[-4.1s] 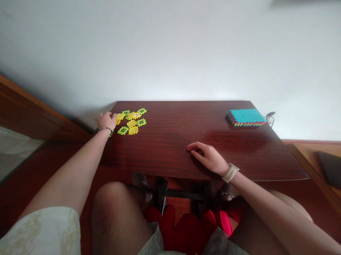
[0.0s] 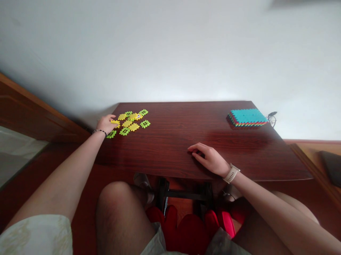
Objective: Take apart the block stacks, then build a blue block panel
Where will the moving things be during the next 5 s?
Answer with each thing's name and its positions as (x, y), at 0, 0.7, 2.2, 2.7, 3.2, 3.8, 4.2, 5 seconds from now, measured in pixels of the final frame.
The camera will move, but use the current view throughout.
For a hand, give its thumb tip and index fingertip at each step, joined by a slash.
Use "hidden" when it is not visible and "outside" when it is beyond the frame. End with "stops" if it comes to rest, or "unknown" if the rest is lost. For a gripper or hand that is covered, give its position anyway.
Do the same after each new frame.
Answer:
bunch of yellow block tiles: hidden (127, 124) (132, 119) (127, 124) stops
blue interlocking block tiles: (248, 115) (248, 115) (248, 115) (248, 115) (249, 116) (219, 122) (191, 145) (191, 143)
right hand: (194, 154)/(188, 151) (193, 154)/(188, 152) (193, 155)/(188, 153) (198, 148)/(193, 145) (232, 123)/(243, 112) (225, 127)/(219, 122) (194, 155)/(186, 149) (201, 144)/(198, 139)

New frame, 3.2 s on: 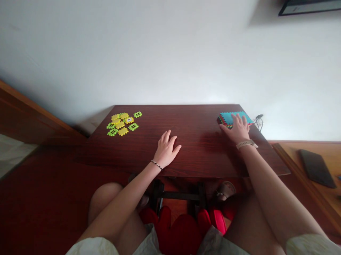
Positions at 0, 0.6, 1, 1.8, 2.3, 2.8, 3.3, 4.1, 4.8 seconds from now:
blue interlocking block tiles: (236, 118) (208, 123) (181, 144) (181, 142) (183, 143) (183, 140) (183, 141) stops
left hand: (179, 146)/(177, 138) (180, 145)/(183, 143) (175, 136)/(183, 139) (177, 143)/(179, 138) (177, 143)/(180, 138) (175, 139)/(174, 135) (179, 142)/(178, 137) (181, 143)/(182, 139) (182, 142)/(186, 140)
right hand: (221, 125)/(231, 115) (213, 128)/(209, 123) (185, 155)/(177, 149) (191, 143)/(189, 139) (192, 144)/(187, 140) (193, 142)/(193, 139) (191, 142)/(191, 140) (190, 141)/(185, 140) (191, 141)/(188, 140)

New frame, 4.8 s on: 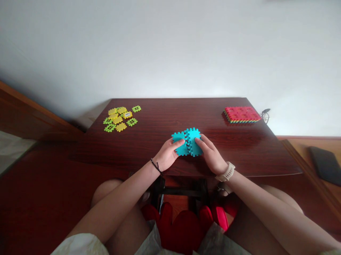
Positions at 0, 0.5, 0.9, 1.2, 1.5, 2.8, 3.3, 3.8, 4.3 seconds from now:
blue interlocking block tiles: (186, 142) (186, 140) (184, 140) (182, 142) (184, 141) (181, 136) (185, 147) (186, 140) (187, 141)
left hand: (186, 140)/(189, 137) (184, 136)/(188, 135) (186, 141)/(180, 131) (181, 135)/(185, 127) (181, 132)/(182, 121) (180, 131)/(178, 122) (156, 116)/(156, 111) (188, 143)/(187, 130) (191, 148)/(190, 131)
right hand: (195, 138)/(192, 137) (192, 139)/(190, 138) (186, 139)/(184, 138) (184, 136)/(179, 137) (187, 132)/(181, 140) (185, 137)/(185, 140) (186, 142)/(186, 149) (190, 136)/(184, 144) (191, 137)/(186, 138)

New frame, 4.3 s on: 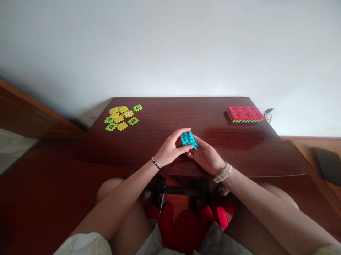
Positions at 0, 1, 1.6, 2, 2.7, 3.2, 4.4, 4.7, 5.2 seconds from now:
blue interlocking block tiles: (189, 140) (186, 146) (143, 125) (128, 120) (124, 111) (115, 118) (120, 118) stops
left hand: (193, 147)/(192, 130) (185, 152)/(192, 138) (146, 129)/(144, 120) (134, 122)/(127, 117) (128, 107)/(118, 107) (114, 112)/(103, 118) (163, 128)/(158, 118) (181, 139)/(181, 129) (179, 143)/(182, 136)
right hand: (193, 136)/(187, 137) (183, 145)/(187, 132) (187, 144)/(186, 133) (187, 145)/(185, 134) (187, 146)/(183, 136) (186, 146)/(182, 136) (208, 128)/(207, 116) (231, 122)/(240, 109) (240, 123)/(240, 114)

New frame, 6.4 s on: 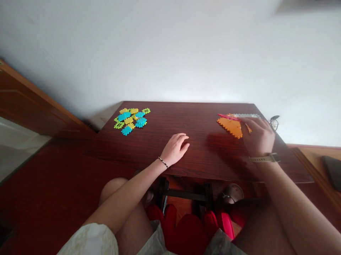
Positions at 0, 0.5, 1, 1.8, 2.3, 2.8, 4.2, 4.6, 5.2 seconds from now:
red window block tiles: (235, 119) (195, 138) (192, 139) (194, 142) (194, 142) (195, 143) (196, 143) (195, 143) (193, 145)
left hand: (188, 144)/(190, 140) (188, 136)/(192, 135) (191, 142)/(190, 137) (193, 146)/(194, 137) (192, 145)/(191, 134) (193, 143)/(192, 135) (189, 138)/(178, 140) (193, 141)/(186, 140) (194, 142)/(191, 137)
right hand: (241, 123)/(237, 119) (200, 149)/(191, 142) (203, 139)/(204, 129) (199, 144)/(196, 134) (200, 143)/(201, 131) (199, 143)/(201, 132) (199, 143)/(198, 137) (198, 143)/(197, 137) (195, 144)/(191, 139)

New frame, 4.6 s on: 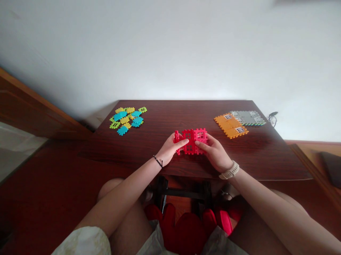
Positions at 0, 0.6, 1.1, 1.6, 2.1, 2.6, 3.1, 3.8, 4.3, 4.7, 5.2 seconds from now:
red window block tiles: (191, 142) (189, 144) (188, 143) (189, 147) (189, 145) (189, 145) (185, 145) (183, 143) (189, 146) (191, 148) (191, 148)
left hand: (190, 140)/(183, 138) (191, 141)/(188, 136) (191, 141)/(187, 135) (193, 142)/(192, 140) (191, 140)/(191, 140) (193, 141)/(190, 140) (190, 136)/(190, 139) (195, 144)/(188, 139) (196, 157)/(192, 145) (198, 160)/(195, 147) (196, 160)/(194, 151)
right hand: (195, 142)/(194, 135) (192, 143)/(189, 137) (190, 144)/(188, 139) (189, 147)/(186, 143) (192, 143)/(188, 138) (189, 145)/(189, 141) (188, 146)/(187, 141) (193, 142)/(191, 134) (185, 154)/(186, 137) (185, 157)/(189, 142) (186, 157)/(188, 142)

